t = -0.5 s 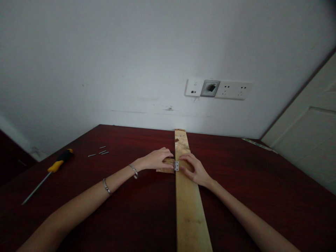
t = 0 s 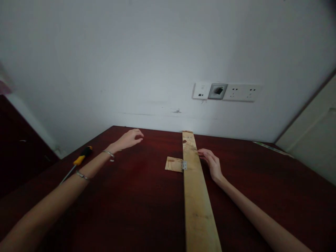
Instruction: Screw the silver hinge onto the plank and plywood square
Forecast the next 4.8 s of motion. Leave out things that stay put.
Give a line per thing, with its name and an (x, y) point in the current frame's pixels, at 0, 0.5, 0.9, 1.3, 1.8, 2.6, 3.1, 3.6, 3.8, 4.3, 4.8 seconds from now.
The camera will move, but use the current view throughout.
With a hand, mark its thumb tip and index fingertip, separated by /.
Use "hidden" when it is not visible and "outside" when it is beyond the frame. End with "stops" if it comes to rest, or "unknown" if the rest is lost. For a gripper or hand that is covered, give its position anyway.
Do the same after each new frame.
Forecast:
silver screw: (109, 152) (109, 152) (109, 152) (111, 151) (168, 147) (186, 156) (186, 157) (185, 160) (185, 161) (186, 163) hidden
left hand: (142, 139)/(143, 138) (106, 154)/(106, 154) (106, 154)/(104, 155) (110, 151)/(108, 152) (167, 148)/(166, 150) (186, 160)/(185, 160) (179, 150)/(179, 150) (178, 149)/(177, 149) (178, 149)/(177, 149) (178, 150)/(177, 149) (172, 147)/(172, 147)
right hand: (204, 153)/(199, 153) (202, 154)/(198, 155) (202, 154)/(198, 155) (202, 154)/(198, 155) (195, 151)/(194, 150) (186, 157)/(186, 157) (187, 157)/(187, 157) (185, 159)/(186, 159) (185, 160)/(186, 160) (186, 161)/(185, 157) (192, 158)/(189, 156)

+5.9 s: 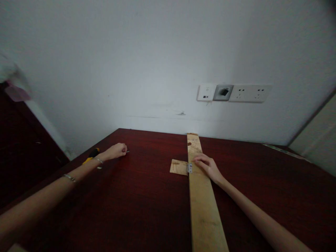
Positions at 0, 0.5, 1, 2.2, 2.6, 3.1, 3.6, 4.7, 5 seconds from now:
silver screw: (127, 151) (177, 150) (191, 153) (192, 169) hidden hidden hidden hidden hidden
silver screw: (124, 151) (124, 151) (124, 151) (124, 151) (124, 151) (123, 151) (122, 151) (191, 156) (192, 157)
left hand: (125, 153)/(125, 153) (175, 152)/(175, 153) (191, 156)/(191, 156) (178, 143)/(178, 144) (177, 144)/(177, 143) (132, 145)/(133, 143) (119, 152)/(120, 153) (192, 158)/(191, 158) (191, 160)/(192, 159)
right hand: (196, 161)/(193, 162) (194, 159)/(192, 158) (193, 155)/(192, 154) (192, 172)/(189, 165) (198, 163)/(195, 162) (198, 163)/(195, 164) (197, 163)/(194, 164) (196, 156)/(194, 154) (192, 157)/(190, 156)

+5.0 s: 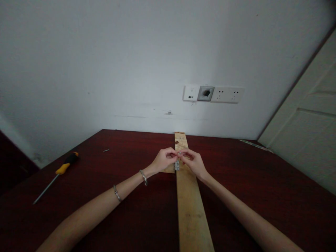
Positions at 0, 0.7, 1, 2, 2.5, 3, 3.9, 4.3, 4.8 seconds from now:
silver screw: (178, 155) (175, 154) (175, 155) (173, 160) (173, 160) (173, 160) (173, 160) (173, 162) hidden
left hand: (178, 158)/(179, 157) (172, 179)/(172, 163) stops
right hand: (178, 156)/(177, 155) (176, 152)/(175, 153) (176, 154)/(175, 154) (174, 158)/(173, 159) (174, 160)/(173, 161) (175, 163)/(172, 158) (175, 163)/(173, 162) (174, 162)/(173, 163) (181, 158)/(175, 156)

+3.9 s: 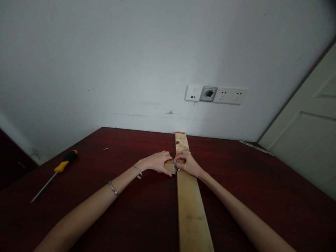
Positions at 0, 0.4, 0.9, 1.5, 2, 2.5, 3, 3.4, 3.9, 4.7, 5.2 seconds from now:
silver screw: (106, 148) (106, 148) (106, 148) (106, 148) (106, 148) (105, 148) (129, 139) (169, 144) (177, 151) (177, 155) (177, 162)
left hand: (172, 177)/(171, 163) (172, 176)/(171, 164) (172, 177)/(172, 163) (171, 170)/(172, 156) (112, 145)/(113, 145) (104, 150)/(103, 152) (128, 141)/(128, 142) (167, 146)/(167, 147) (174, 154)/(174, 154) (177, 162)/(176, 156) (171, 178)/(173, 160)
right hand: (176, 164)/(173, 162) (175, 162)/(174, 163) (182, 159)/(176, 156) (182, 158)/(177, 156) (181, 158)/(178, 158) (181, 159)/(177, 159) (182, 158)/(177, 157) (181, 157)/(177, 156) (178, 153)/(175, 151) (177, 155)/(178, 155) (176, 164)/(176, 163)

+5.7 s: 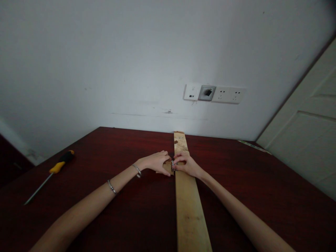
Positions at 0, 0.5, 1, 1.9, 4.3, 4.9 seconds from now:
yellow and black screwdriver: (56, 168) (56, 168) (56, 168) (56, 168) (56, 168) (49, 166)
left hand: (171, 177)/(171, 163) (170, 176)/(170, 163) (171, 175)/(169, 162) (170, 176)/(169, 163) (66, 162)/(54, 165) (74, 153)/(67, 156)
right hand: (173, 167)/(173, 166) (173, 168)/(172, 167) (172, 169)/(172, 168) (173, 163)/(172, 162) (180, 158)/(177, 157) (181, 157)/(179, 155)

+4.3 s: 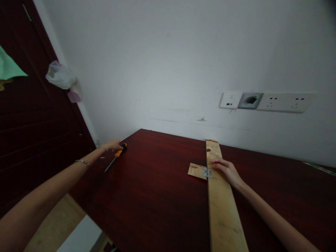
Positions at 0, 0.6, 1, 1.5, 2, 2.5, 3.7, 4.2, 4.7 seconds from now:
yellow and black screwdriver: (118, 153) (121, 148) (156, 121) (203, 132) (208, 138) (212, 140) (217, 141) stops
left hand: (123, 150)/(118, 150) (128, 145)/(124, 146) (159, 115)/(157, 114) (207, 126)/(205, 119) (212, 133)/(213, 124) (216, 134)/(215, 126) (199, 183)/(200, 166) stops
right hand: (214, 165)/(211, 163) (215, 164)/(212, 162) (216, 148)/(214, 137) (216, 134)/(221, 114) (212, 140)/(213, 117) (212, 138)/(213, 118) (217, 139)/(226, 119) (216, 140)/(224, 120) (216, 141)/(224, 121)

